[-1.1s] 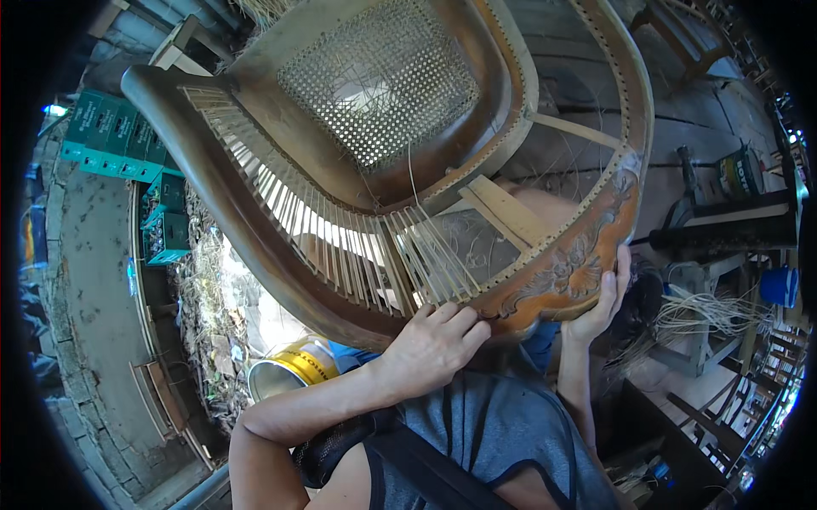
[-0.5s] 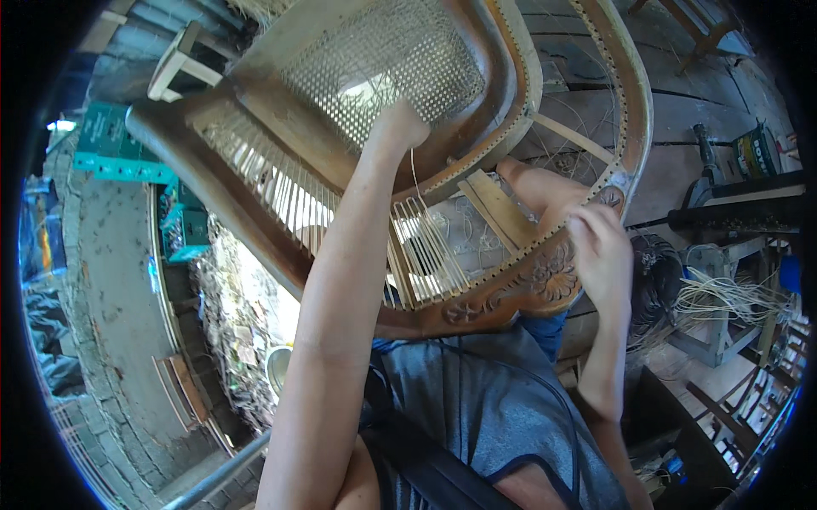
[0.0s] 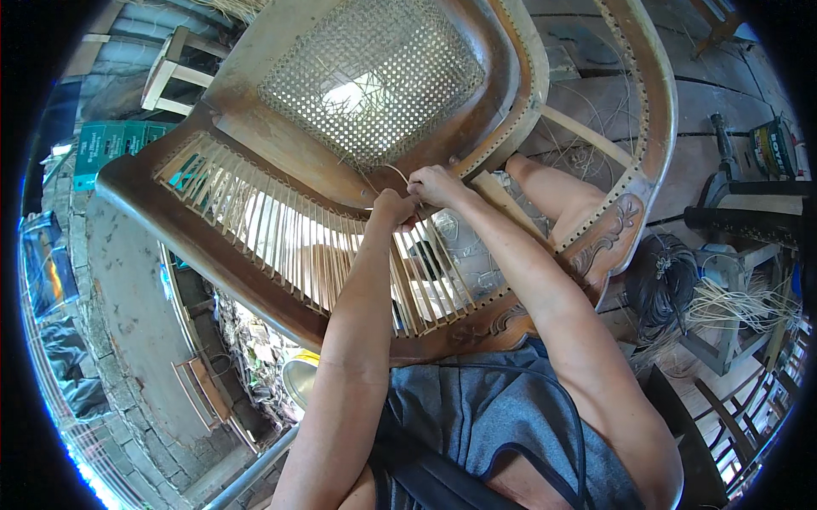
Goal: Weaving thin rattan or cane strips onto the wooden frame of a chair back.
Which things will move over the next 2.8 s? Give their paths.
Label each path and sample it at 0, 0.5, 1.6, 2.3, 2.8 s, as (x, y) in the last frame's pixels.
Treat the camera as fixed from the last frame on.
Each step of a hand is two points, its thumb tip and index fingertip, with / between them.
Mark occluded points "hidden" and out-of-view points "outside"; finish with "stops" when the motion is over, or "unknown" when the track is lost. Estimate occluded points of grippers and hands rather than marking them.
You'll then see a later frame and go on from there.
thin rattan strip: (401, 176) (424, 204) (420, 215) (418, 213) (426, 213)
right hand: (412, 187)/(413, 185) (414, 190)/(411, 185) (439, 225)/(432, 220) (430, 217)/(429, 205) (429, 210)/(427, 204)

